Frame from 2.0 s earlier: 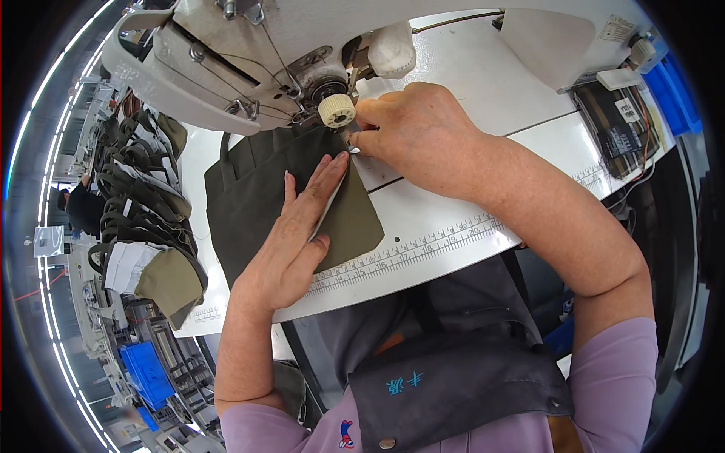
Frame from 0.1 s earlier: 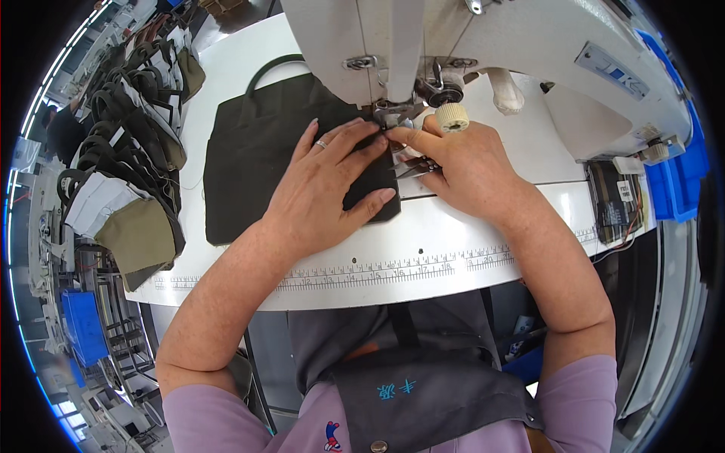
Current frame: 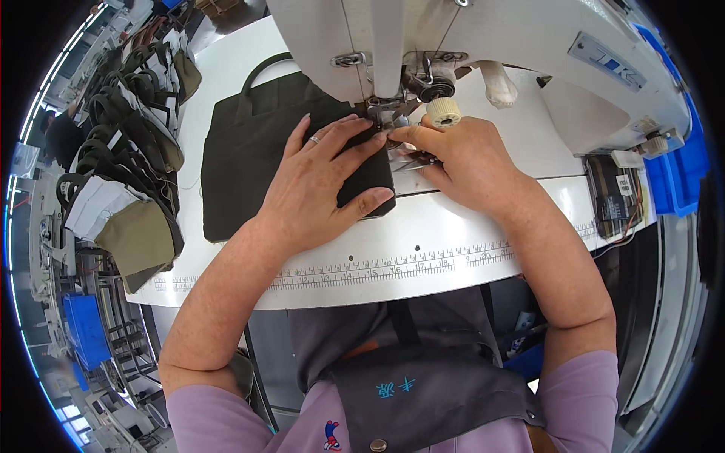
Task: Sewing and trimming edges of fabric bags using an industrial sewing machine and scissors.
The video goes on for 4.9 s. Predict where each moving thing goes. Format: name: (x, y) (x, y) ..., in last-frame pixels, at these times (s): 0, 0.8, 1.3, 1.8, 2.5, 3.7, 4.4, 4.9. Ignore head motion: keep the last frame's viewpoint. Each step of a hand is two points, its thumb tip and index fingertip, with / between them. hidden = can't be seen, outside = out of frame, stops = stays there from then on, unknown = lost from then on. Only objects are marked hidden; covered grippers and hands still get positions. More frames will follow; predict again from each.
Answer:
dark green fabric bag with olive and white lining: (281, 153) (292, 157) (291, 152) (282, 139) (273, 115) (300, 227) (312, 228) (312, 240)
black metal thread snips: (417, 160) (420, 204) (424, 211) (430, 200) (422, 164) (415, 163) (455, 323) (433, 299)
left hand: (381, 196)/(375, 139) (362, 204)/(366, 195) (343, 205)/(375, 185) (337, 198)/(380, 181) (323, 143)/(369, 125) (374, 169)/(378, 131) (390, 317)/(394, 222) (363, 317)/(373, 285)
right hand: (420, 163)/(402, 140) (411, 200)/(393, 182) (409, 197)/(402, 188) (411, 192)/(404, 181) (422, 170)/(396, 133) (418, 167)/(398, 137) (424, 314)/(425, 304) (392, 309)/(385, 315)

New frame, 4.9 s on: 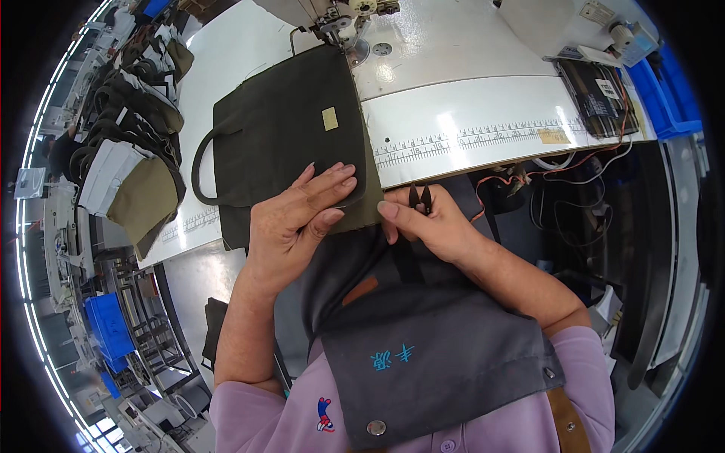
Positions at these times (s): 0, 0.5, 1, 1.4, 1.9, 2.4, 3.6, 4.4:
dark green fabric bag with olive and white lining: (292, 147) (300, 146) (295, 146) (296, 146) (286, 126) (278, 86) (267, 62) (258, 79)
black metal thread snips: (420, 200) (419, 207) (419, 243) (412, 250) (400, 214) (382, 137) (386, 88) (386, 83)
left hand: (347, 218)/(353, 183) (371, 229)/(374, 192) (356, 217)/(367, 199) (289, 212)/(297, 181) (282, 202)/(302, 166) (273, 146)/(294, 111) (309, 99)/(342, 76) (323, 101)/(344, 64)
right hand: (378, 212)/(374, 224) (379, 216)/(396, 230) (401, 213)/(401, 198) (400, 213)/(388, 200) (393, 182)/(384, 176) (378, 120)/(380, 113) (385, 91)/(364, 75) (390, 89)/(363, 63)

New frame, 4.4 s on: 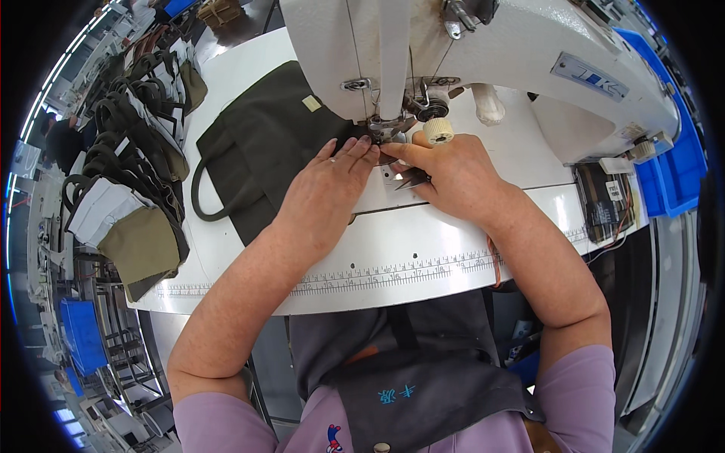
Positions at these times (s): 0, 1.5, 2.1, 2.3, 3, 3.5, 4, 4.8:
dark green fabric bag with olive and white lining: (278, 147) (301, 250) (302, 241) (304, 239) (307, 226) (309, 222) (316, 217) (302, 217)
black metal thread snips: (411, 177) (403, 175) (408, 180) (408, 179) (410, 175) (394, 203) (388, 204) (413, 222)
left hand: (344, 186)/(372, 148) (366, 190)/(362, 151) (374, 199)/(372, 153) (375, 195)/(372, 151) (393, 267)/(373, 221) (368, 262)/(372, 250) (360, 256)/(363, 250) (382, 264)/(377, 211)
right hand: (413, 182)/(391, 150) (410, 181)/(387, 149) (413, 185)/(390, 154) (410, 184)/(390, 154) (417, 184)/(414, 165) (409, 203)/(413, 197) (405, 205)/(404, 201) (417, 223)/(402, 199)

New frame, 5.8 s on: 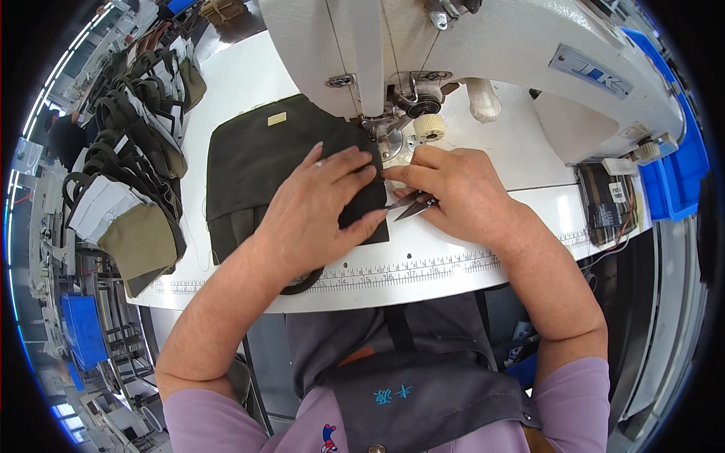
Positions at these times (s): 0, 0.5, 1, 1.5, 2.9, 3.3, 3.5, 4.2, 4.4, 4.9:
dark green fabric bag with olive and white lining: (289, 172) (288, 168) (283, 163) (289, 169) (276, 144) (290, 246) (285, 259) (239, 327) (192, 363) (223, 366)
black metal thread snips: (413, 203) (415, 211) (405, 209) (412, 205) (424, 169) (427, 156) (422, 161) (465, 133) stops
left hand: (369, 212)/(369, 170) (363, 196)/(365, 166) (355, 181)/(366, 165) (367, 210)/(370, 176) (350, 170)/(350, 143) (325, 336)/(321, 296) (182, 335)/(175, 319) (211, 386)/(204, 367) (186, 404)/(175, 392) (220, 409)/(220, 401)
right hand: (413, 197)/(395, 174) (410, 202)/(390, 184) (410, 208)/(396, 191) (410, 206)/(395, 185) (421, 175)/(405, 153) (425, 165)/(409, 145) (421, 169)/(401, 149) (441, 131)/(430, 120) (445, 129)/(433, 117) (448, 134)/(434, 118)

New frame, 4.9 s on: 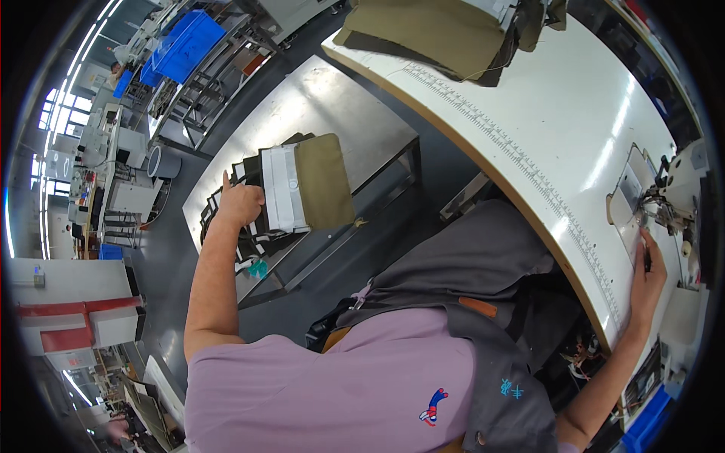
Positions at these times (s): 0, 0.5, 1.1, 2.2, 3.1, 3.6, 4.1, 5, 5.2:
dark green fabric bag with olive and white lining: (304, 185) (293, 187) (308, 209) stops
dark green fabric bag with olive and white lining: (436, 25) (436, 25) (444, 8) (609, 233) (550, 186) (552, 190) (551, 188) (561, 184) (565, 179)
black metal thread snips: (647, 257) (636, 261) (634, 260) (631, 254) (623, 235) (615, 236) (624, 234) (622, 231) (627, 224)
left hand: (250, 213)/(259, 207) (246, 220)/(238, 200) outside (625, 110)/(603, 111) (597, 226)/(604, 210) (600, 223)/(598, 209) (600, 216)/(599, 205) (605, 218)/(611, 211) (612, 209)/(620, 204)
right hand: (642, 245)/(643, 228) (632, 255)/(637, 231) (627, 262)/(635, 235) (627, 256)/(631, 227) (623, 247)/(627, 236) (615, 248)/(621, 240) (624, 247)/(629, 240) (622, 242)/(627, 241) (626, 234)/(631, 235)

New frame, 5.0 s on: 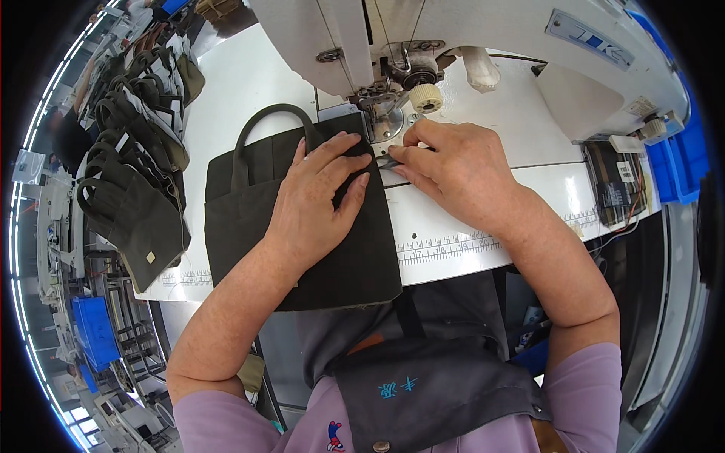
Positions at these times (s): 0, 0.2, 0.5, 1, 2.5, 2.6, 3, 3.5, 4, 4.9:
dark green fabric bag with olive and white lining: (300, 215) (302, 202) (303, 190) (302, 186) (302, 179) (301, 178) (303, 179) (294, 181) (297, 179) (300, 179)
black metal thread snips: (391, 163) (392, 145) (392, 132) (407, 133) (432, 124) (423, 130) (403, 136) (392, 142) (379, 147) (386, 143)
left hand: (361, 180)/(362, 163) (361, 160)/(366, 142) (361, 142)/(363, 126) (362, 138)/(362, 122) (359, 133)/(360, 114) (357, 132)/(357, 115) (398, 198)/(371, 185) (349, 178)/(337, 180) (342, 173)/(339, 169) (353, 182)/(347, 174)
right hand: (403, 169)/(410, 159) (402, 155)/(411, 143) (401, 141)/(407, 128) (408, 139)/(415, 126) (401, 125)/(419, 125) (404, 133)/(416, 119) (408, 145)/(411, 128) (403, 148)/(406, 140) (404, 150)/(404, 146) (416, 154)/(414, 145)

